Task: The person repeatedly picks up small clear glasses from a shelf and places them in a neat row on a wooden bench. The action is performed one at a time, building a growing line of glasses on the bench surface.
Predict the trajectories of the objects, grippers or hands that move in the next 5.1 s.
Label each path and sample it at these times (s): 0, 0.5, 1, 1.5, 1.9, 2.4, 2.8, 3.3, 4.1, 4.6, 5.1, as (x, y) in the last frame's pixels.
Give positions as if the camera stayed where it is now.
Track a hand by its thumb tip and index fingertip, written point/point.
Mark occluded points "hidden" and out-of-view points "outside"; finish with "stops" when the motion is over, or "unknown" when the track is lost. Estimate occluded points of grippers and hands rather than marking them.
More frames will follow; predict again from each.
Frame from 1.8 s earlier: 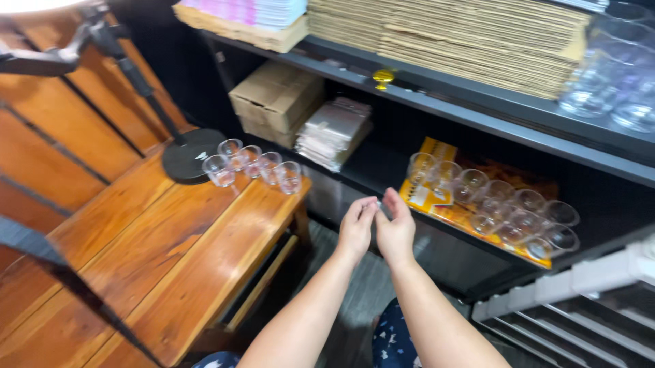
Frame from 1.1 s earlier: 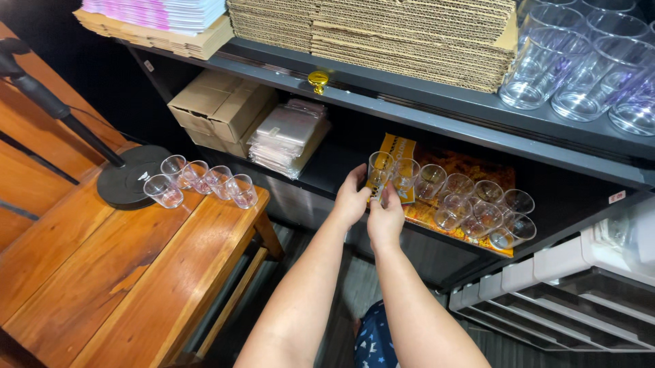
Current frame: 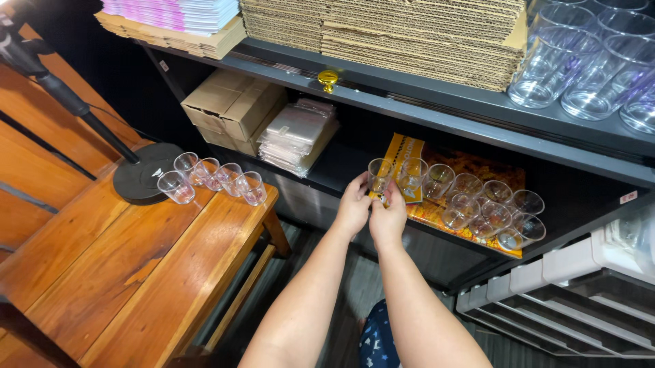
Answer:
small clear glass: (380, 176) (363, 182) (309, 198) (216, 207) (192, 200) (193, 197) (192, 198) (193, 197) (197, 195) (204, 192) (204, 192)
left hand: (372, 200)/(369, 172) (357, 207)/(349, 179) (311, 231)/(294, 195) (226, 240)/(199, 207) (203, 220)/(181, 199) (205, 211)/(184, 199) (204, 212)/(181, 201) (204, 212)/(181, 203) (207, 215)/(184, 204) (211, 218)/(192, 211) (291, 228)/(281, 213)
right hand: (375, 198)/(390, 180) (360, 205)/(374, 182) (317, 221)/(325, 197) (233, 230)/(236, 205) (203, 221)/(207, 196) (198, 214)/(207, 193) (199, 215)/(206, 194) (196, 223)/(209, 192) (201, 222)/(209, 194) (208, 221)/(214, 198) (282, 232)/(284, 210)

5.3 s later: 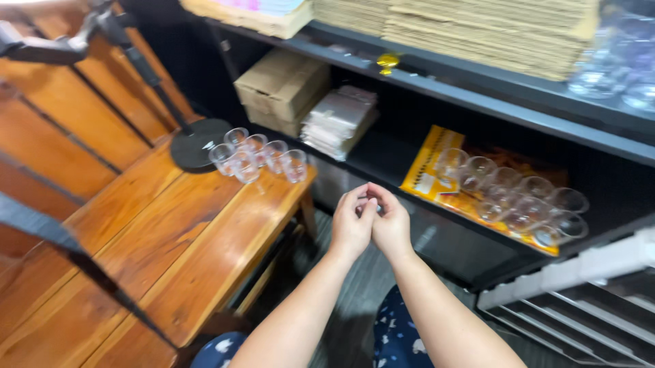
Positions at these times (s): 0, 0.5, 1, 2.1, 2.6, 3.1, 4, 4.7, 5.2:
small clear glass: (450, 166) (450, 166) (450, 165) (438, 174) (435, 176) (395, 178) (277, 173) (268, 171) (267, 171)
left hand: (373, 201)/(367, 185) (435, 187)/(433, 174) (443, 177)/(442, 153) (433, 188)/(431, 163) (431, 192)/(428, 166) (395, 197)/(384, 173) (284, 189)/(264, 171) (276, 186)/(255, 172) (275, 191)/(254, 174)
right hand: (365, 204)/(370, 184) (438, 194)/(455, 180) (443, 187)/(463, 173) (434, 192)/(449, 177) (434, 195)/(448, 180) (400, 197)/(410, 179) (281, 191)/(288, 170) (276, 185)/(281, 168) (272, 193)/(283, 169)

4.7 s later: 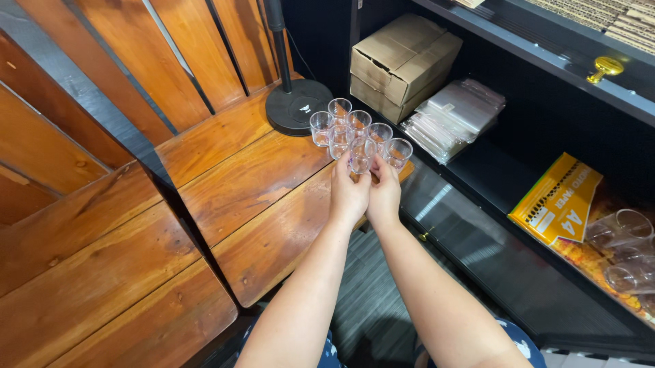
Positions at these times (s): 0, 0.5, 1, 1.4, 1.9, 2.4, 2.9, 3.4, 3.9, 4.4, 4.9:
small clear glass: (628, 273) (628, 273) (628, 273) (628, 273) (628, 273) (628, 273) (626, 273) (623, 273) (628, 275) (580, 243) (447, 194)
left hand: (368, 175)/(348, 152) (366, 180)/(346, 154) (371, 193)/(342, 171) (457, 232)/(438, 203) (625, 318)/(606, 283) (628, 306)/(614, 262) (637, 310)/(632, 265) (626, 305)/(623, 263) (634, 309)/(623, 264) (594, 280)/(570, 235) (458, 225)/(435, 190)
right hand: (366, 173)/(376, 155) (357, 180)/(376, 156) (370, 189)/(384, 166) (429, 223)/(440, 200) (583, 292)/(608, 281) (607, 308)/(651, 305) (613, 300)/(654, 298) (608, 299)/(651, 295) (608, 298)/(649, 294) (573, 269)/(605, 257) (448, 219)/(465, 200)

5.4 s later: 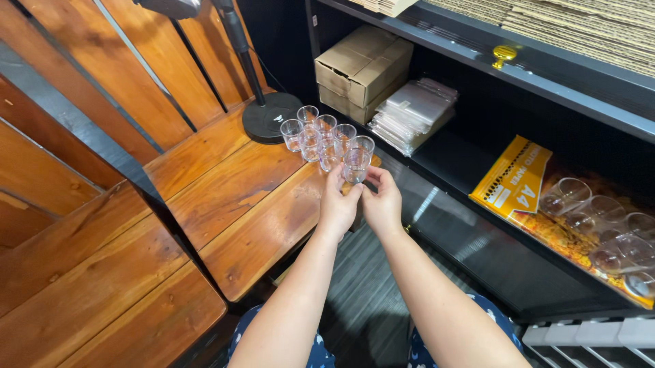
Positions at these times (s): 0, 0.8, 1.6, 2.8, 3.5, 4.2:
left hand: (362, 186)/(340, 163) (353, 181)/(333, 163) (354, 183)/(331, 163) (423, 207)/(413, 187) (611, 265)/(604, 235) (635, 283)/(626, 241)
right hand: (360, 186)/(367, 168) (349, 183)/(357, 165) (348, 185)/(356, 164) (478, 215)/(493, 198) (594, 279)/(644, 273) (602, 278)/(647, 274)

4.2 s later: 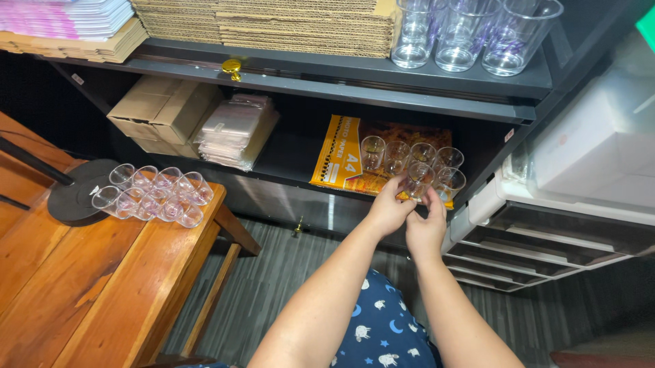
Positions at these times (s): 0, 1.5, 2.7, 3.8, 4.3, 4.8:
small clear glass: (417, 181) (289, 200) (89, 233) (86, 227) (91, 228) (91, 228)
left hand: (419, 202)/(408, 172) (299, 224)/(271, 198) (109, 239)/(74, 234) (110, 233)/(68, 235) (174, 251)/(149, 246) (319, 239)/(306, 219)
right hand: (410, 206)/(432, 188) (293, 227)/(304, 196) (107, 254)/(104, 227) (94, 254)/(110, 222) (163, 274)/(152, 247) (308, 253)/(305, 223)

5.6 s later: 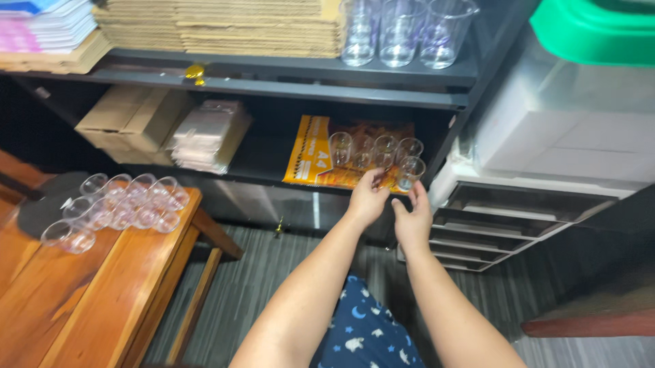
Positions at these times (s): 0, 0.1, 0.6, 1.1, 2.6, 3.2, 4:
small clear glass: (409, 174) (409, 174) (402, 173) (392, 179) (157, 225) (74, 239) (72, 237)
left hand: (387, 189)/(383, 169) (392, 186)/(388, 163) (397, 188)/(394, 160) (389, 195)/(383, 167) (181, 242)/(149, 220) (103, 252)/(67, 236) (103, 249)/(67, 236)
right hand: (393, 200)/(419, 182) (394, 198)/(419, 180) (392, 199)/(413, 181) (388, 201)/(408, 181) (179, 243)/(176, 210) (115, 254)/(109, 222) (113, 252)/(111, 222)

